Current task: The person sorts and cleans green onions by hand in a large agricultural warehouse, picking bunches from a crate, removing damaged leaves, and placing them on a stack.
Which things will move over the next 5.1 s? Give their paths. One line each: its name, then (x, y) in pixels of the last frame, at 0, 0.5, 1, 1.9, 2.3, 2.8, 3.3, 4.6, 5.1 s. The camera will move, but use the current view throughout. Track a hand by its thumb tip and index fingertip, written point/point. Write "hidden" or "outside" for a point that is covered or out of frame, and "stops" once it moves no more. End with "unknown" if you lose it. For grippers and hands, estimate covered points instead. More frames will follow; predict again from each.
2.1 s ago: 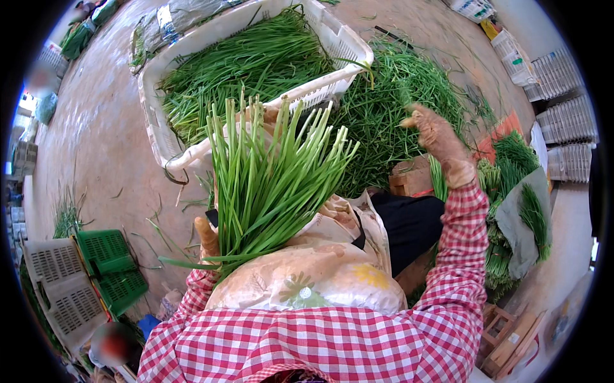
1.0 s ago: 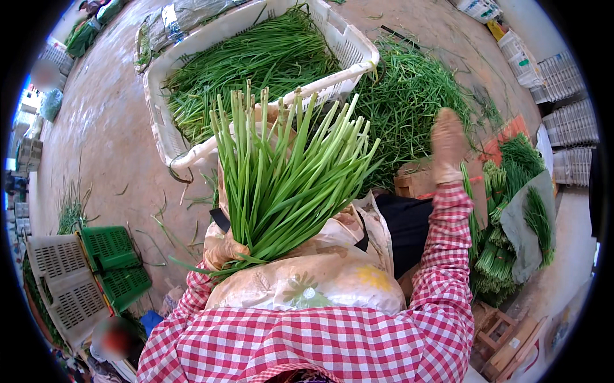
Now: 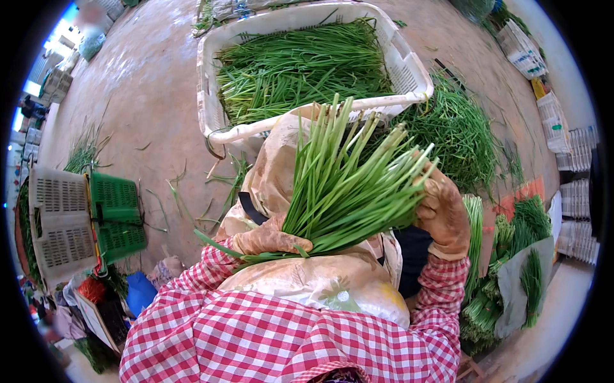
bunch of green onions: (345, 191) (340, 192) (327, 186) (341, 191) (346, 184) (331, 192) (332, 195) (362, 193) (362, 211)
left hand: (311, 248)/(324, 214) (306, 245)/(317, 216) (312, 237)/(322, 204) (326, 234)/(338, 205) (315, 214)/(332, 197) (297, 205)/(312, 192) (298, 231)/(301, 220) (331, 211)/(345, 210) (327, 205)/(342, 210)
right hand: (440, 182)/(415, 156) (514, 158)/(504, 149) (348, 162)/(353, 141) (350, 167)/(341, 155) (370, 144)/(370, 126) (395, 152)/(397, 138) (353, 164)/(362, 139) (384, 147)/(390, 141) (357, 196)/(367, 185)

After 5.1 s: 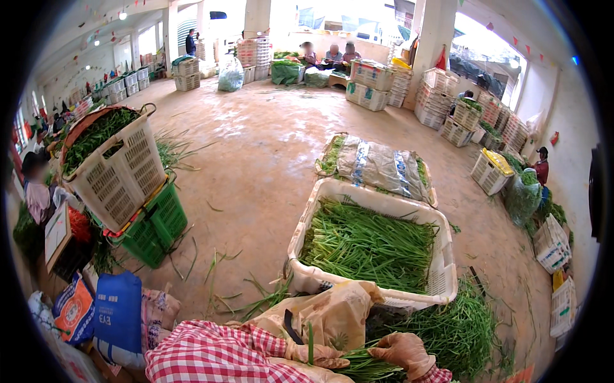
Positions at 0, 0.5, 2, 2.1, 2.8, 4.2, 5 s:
bunch of green onions: (365, 365) (366, 355) (338, 326) (339, 326) (374, 334) (360, 342) (357, 333)
left hand: (337, 352)/(346, 360) (336, 349)/(346, 360) (286, 315)/(309, 329) (287, 315)/(311, 328) (332, 338)/(352, 323) (311, 348)/(321, 349) (319, 343)/(332, 338)
right hand: (372, 351)/(381, 347) (395, 324)/(402, 331) (450, 326)/(464, 320) (444, 331)/(458, 324) (435, 329)/(410, 310) (450, 292)/(452, 297) (439, 345)/(446, 334)

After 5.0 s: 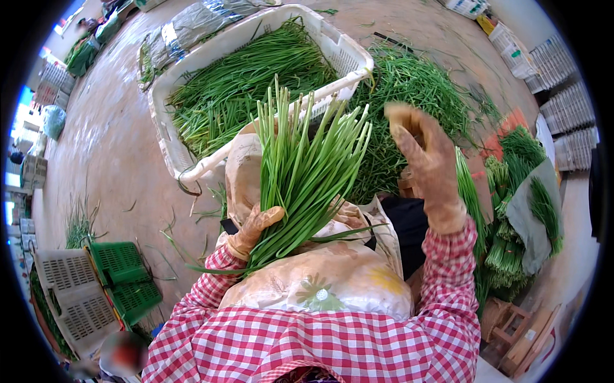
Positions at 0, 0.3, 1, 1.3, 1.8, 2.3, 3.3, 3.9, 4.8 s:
bunch of green onions: (302, 177) (313, 181) (297, 181) (309, 162) (323, 167) (325, 176) (328, 175) (305, 171) (430, 151)
left hand: (279, 221)/(285, 204) (282, 224)/(292, 213) (274, 210)/(283, 201) (297, 170)/(315, 168) (308, 190)/(327, 183) (300, 184)/(321, 175) (312, 193)/(324, 179) (278, 176)/(294, 161) (365, 259)/(411, 227)
right hand: (392, 134)/(392, 112) (365, 146)/(366, 138) (402, 140)/(403, 123) (329, 214)/(318, 194) (336, 187)/(341, 184) (448, 177)/(425, 188) (345, 123)/(351, 117) (502, 95)/(517, 97) (427, 138)/(408, 140)

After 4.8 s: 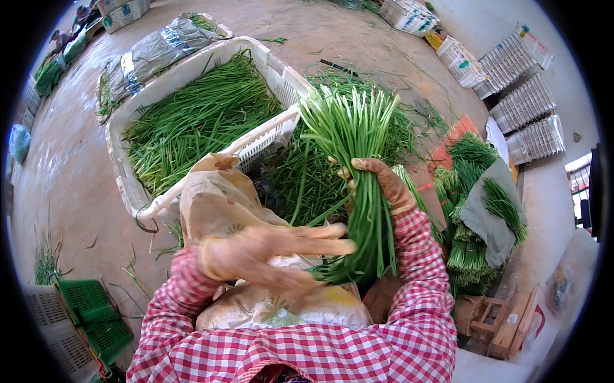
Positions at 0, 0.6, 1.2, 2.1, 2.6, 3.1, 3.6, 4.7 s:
bunch of green onions: (363, 172) (324, 206) (286, 206) (290, 203) (291, 213) (298, 216) (318, 226) (294, 214)
left hand: (308, 282)/(345, 248) (286, 159)/(307, 159) (260, 160)/(296, 131) (241, 157)/(288, 129) (278, 169)/(303, 142) (297, 181)/(322, 177) (288, 163)/(293, 165) (257, 138)/(274, 122)
right hand: (358, 160)/(341, 165) (321, 229)/(310, 212) (300, 243)/(279, 238) (324, 182)/(318, 174) (304, 191)/(320, 194) (303, 171)/(303, 158) (318, 175)/(324, 167) (310, 192)/(311, 166)

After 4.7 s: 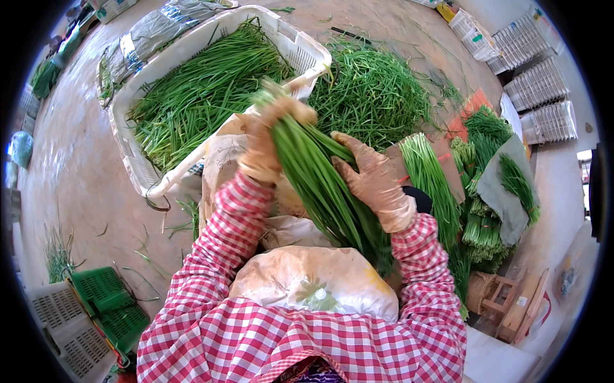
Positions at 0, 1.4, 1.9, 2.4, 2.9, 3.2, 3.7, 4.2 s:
bunch of green onions: (324, 182) (259, 138) (250, 160) (241, 174) (261, 177) (255, 185) (271, 190) (275, 206)
long green onion leaf: hidden hidden hidden (337, 159) outside hidden hidden hidden
yellow-tipped onion leaf: hidden hidden hidden hidden hidden (277, 167) (304, 157) (463, 65)
left hand: (286, 99)/(302, 84) (116, 87)/(128, 71) (103, 124)/(122, 99) (203, 132)/(225, 88) (198, 130)/(229, 100) (168, 136)/(185, 129) (236, 136)/(253, 133) (229, 177)/(285, 114)
right hand: (341, 158)/(342, 131) (360, 196)/(361, 183) (328, 190)/(330, 160) (409, 192)/(384, 169) (564, 75)/(545, 54) (353, 147)/(354, 127) (349, 178)/(335, 155) (547, 108)/(529, 83)

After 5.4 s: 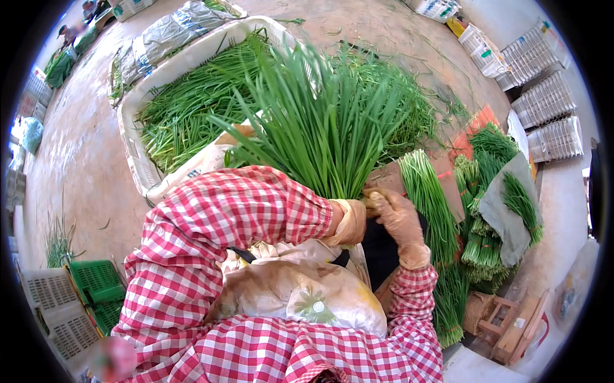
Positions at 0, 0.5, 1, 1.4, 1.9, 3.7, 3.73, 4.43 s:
bunch of green onions: (321, 144) (311, 158) (311, 154) (324, 142) (313, 140) (489, 155) (489, 166) (424, 199)
thin green onion leaf: hidden hidden (363, 169) (346, 140) hidden hidden hidden hidden
left hand: (340, 230)/(339, 228) (323, 243)/(324, 242) (321, 244)/(322, 242) (342, 236)/(342, 235) (357, 220)/(356, 220) outside (359, 8)/(365, 17) (384, 161)/(383, 165)
right hand: (373, 196)/(375, 190) (387, 193)/(385, 189) (360, 179)/(358, 192) (397, 154)/(400, 168) (398, 123)/(396, 123) (490, 171)/(503, 151) (488, 183)/(502, 164) (404, 201)/(437, 183)

